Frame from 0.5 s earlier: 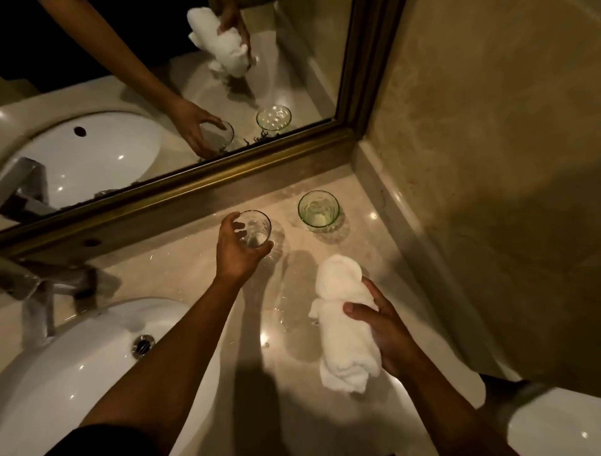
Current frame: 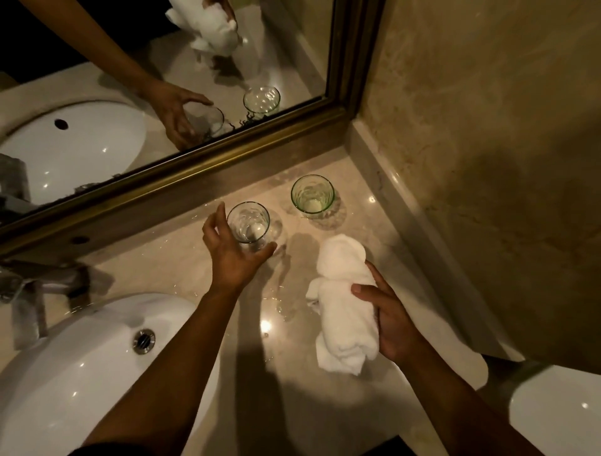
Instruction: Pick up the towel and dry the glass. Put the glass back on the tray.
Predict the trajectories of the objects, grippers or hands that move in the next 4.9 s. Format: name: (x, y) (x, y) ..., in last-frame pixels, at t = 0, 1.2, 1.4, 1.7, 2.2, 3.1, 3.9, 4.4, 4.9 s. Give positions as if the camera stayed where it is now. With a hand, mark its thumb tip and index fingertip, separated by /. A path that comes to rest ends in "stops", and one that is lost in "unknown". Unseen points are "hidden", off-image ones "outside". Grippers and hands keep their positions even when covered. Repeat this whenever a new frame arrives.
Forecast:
white towel: (344, 305) (348, 330) (355, 325) (351, 326) (351, 315) (351, 315) (351, 315) (351, 315) hidden
clear drinking glass: (249, 225) (248, 226) (248, 226) (248, 226) (247, 226) (205, 286) outside outside outside
green-tinted drinking glass: (313, 196) (313, 196) (313, 196) (313, 196) (312, 197) (267, 257) (57, 432) outside outside
left hand: (272, 246)/(226, 208) (313, 374)/(318, 306) (309, 346)/(312, 334) (326, 326)/(327, 302) (262, 244)/(223, 218) (224, 311)/(182, 273) outside outside outside
right hand: (351, 291)/(342, 264) (361, 348)/(361, 298) (376, 312)/(396, 268) (357, 303)/(353, 285) (296, 225)/(330, 182) (245, 286)/(278, 233) outside/(54, 396) outside outside

